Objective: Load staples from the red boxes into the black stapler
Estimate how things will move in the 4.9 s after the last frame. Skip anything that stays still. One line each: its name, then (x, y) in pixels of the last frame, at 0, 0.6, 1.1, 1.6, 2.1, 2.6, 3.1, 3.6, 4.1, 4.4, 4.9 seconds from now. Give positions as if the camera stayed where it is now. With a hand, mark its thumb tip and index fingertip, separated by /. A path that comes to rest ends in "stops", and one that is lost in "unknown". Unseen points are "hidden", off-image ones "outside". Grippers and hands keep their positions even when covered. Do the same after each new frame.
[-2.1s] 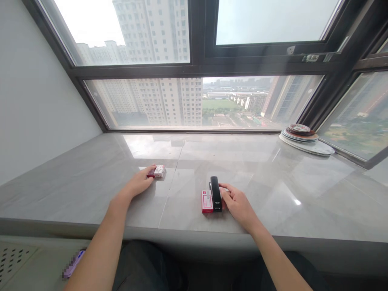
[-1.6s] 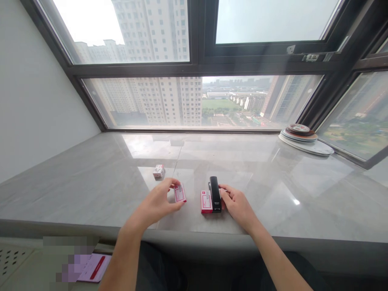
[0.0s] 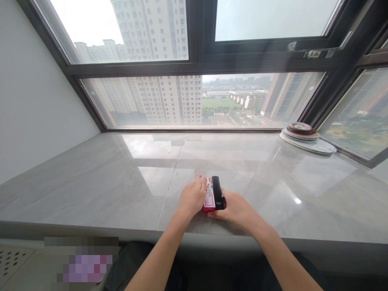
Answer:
black stapler: (217, 192) (283, 182) stops
red staple box: (209, 210) (279, 196) stops
red staple box: (209, 207) (280, 192) (276, 193) stops
red staple box: (209, 198) (278, 186) stops
small white printed box: (208, 184) (268, 173) (263, 174) stops
left hand: (205, 179)/(205, 179) (271, 170)/(256, 165) (208, 183)/(209, 177) (201, 199)/(200, 183) (201, 199)/(200, 183) unknown
right hand: (212, 214)/(210, 199) (280, 200)/(276, 192) (240, 193)/(237, 179) unknown

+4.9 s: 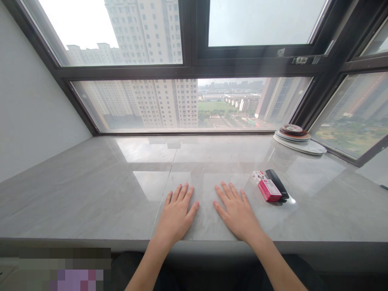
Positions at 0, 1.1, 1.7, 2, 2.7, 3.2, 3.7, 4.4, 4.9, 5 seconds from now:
black stapler: (278, 185) (278, 185) (217, 187) (211, 188) (225, 191) (224, 191) (213, 189) (218, 187) stops
red staple box: (273, 199) (273, 199) (207, 200) (195, 194) (190, 194) (191, 193) (205, 207) (202, 206) (205, 205) (207, 205)
red staple box: (271, 195) (271, 195) (207, 197) (194, 191) (172, 180) stops
red staple box: (270, 188) (270, 188) (207, 190) (193, 187) (167, 182) (158, 197) stops
small white printed box: (258, 176) (258, 176) (207, 178) (194, 177) (194, 173) stops
left hand: (197, 204)/(195, 188) (196, 203)/(195, 188) (193, 200)/(194, 187) (197, 188)/(186, 176) (173, 179)/(170, 172) (195, 191)/(194, 185) (212, 216)/(207, 199) (200, 213)/(200, 202) stops
right hand: (217, 203)/(217, 187) (283, 178)/(278, 179) (213, 183)/(210, 186) (210, 184)/(208, 187) (224, 188)/(222, 187) (223, 189)/(223, 186) (215, 190)/(211, 183) (244, 179)/(240, 185) (210, 200)/(216, 208) (216, 200)/(221, 207)

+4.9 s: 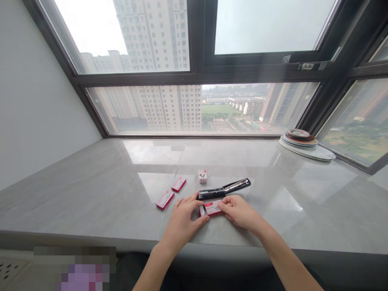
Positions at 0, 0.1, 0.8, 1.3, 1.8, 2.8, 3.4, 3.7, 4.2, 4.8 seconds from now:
black stapler: (223, 191) (223, 191) (224, 192) (224, 192) (225, 193) (224, 193) (214, 190) (209, 192) (221, 193) (228, 195)
red staple box: (211, 209) (213, 208) (212, 206) (208, 207) (206, 206) (214, 207) (214, 207) (214, 207) (175, 205) (182, 199)
left hand: (207, 217)/(207, 206) (207, 216)/(207, 207) (205, 214)/(207, 199) (203, 212)/(205, 203) (203, 213)/(205, 204) (208, 206)/(208, 200) (216, 210)/(210, 199) (217, 214)/(213, 203) (179, 207)/(169, 205) (186, 199)/(186, 180)
right hand: (216, 204)/(221, 211) (222, 204)/(227, 211) (209, 189)/(210, 198) (202, 191)/(202, 192) (202, 202)/(204, 206) (240, 204)/(247, 208) (215, 187)/(216, 185) (209, 193)/(210, 190) (224, 194)/(224, 190) (230, 197)/(229, 188)

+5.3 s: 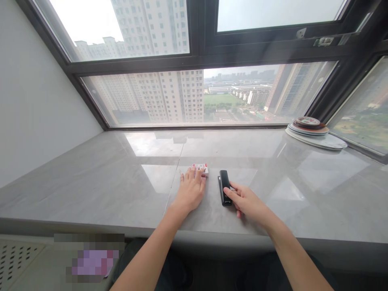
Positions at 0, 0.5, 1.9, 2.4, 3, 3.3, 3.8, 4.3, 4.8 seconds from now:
black stapler: (225, 188) (188, 188) (161, 179) stops
red staple box: (182, 189) (181, 188) (151, 186) stops
red staple box: (195, 168) (177, 176) (148, 171) stops
small white printed box: (203, 170) (182, 176) (155, 171) stops
left hand: (205, 180)/(205, 170) (183, 190)/(185, 181) (143, 172)/(149, 165) (208, 194)/(206, 178) stops
right hand: (225, 188)/(220, 182) (187, 190)/(186, 181) (178, 179)/(184, 169) (220, 195)/(218, 180) (222, 197)/(220, 181) (222, 198)/(220, 181) unknown

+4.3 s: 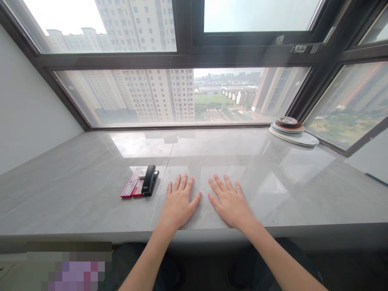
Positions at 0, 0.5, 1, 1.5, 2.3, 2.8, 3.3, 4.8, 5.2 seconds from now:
black stapler: (150, 180) (150, 180) (150, 180) (150, 180) (150, 180) (149, 179) (183, 176) (214, 173) (214, 173)
red staple box: (138, 188) (138, 188) (138, 188) (138, 188) (138, 188) (138, 188) (138, 188) (139, 187) (153, 184)

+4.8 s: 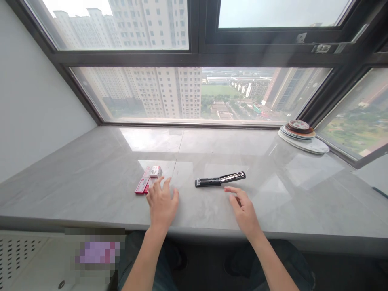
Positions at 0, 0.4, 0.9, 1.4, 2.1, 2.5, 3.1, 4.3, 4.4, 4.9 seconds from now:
black stapler: (219, 180) (219, 180) (219, 180) (219, 180) (219, 180) (219, 180) (219, 180) (225, 189) stops
red staple box: (150, 186) (163, 184) (208, 201) (209, 203) (208, 201) (204, 202) (214, 203) (215, 206) stops
left hand: (174, 189)/(172, 179) (167, 192)/(169, 188) (205, 208)/(202, 210) (208, 209)/(208, 200) (205, 207)/(206, 199) (205, 208)/(206, 200) (204, 199)/(209, 199) (206, 197)/(207, 192) stops
right hand: (231, 196)/(227, 188) (213, 202)/(204, 190) (215, 197)/(215, 205) (217, 198)/(220, 205) (212, 201)/(212, 202) (207, 203)/(208, 202) (221, 209)/(219, 202) (210, 191)/(209, 191) (211, 190)/(210, 191) (217, 188)/(217, 192)

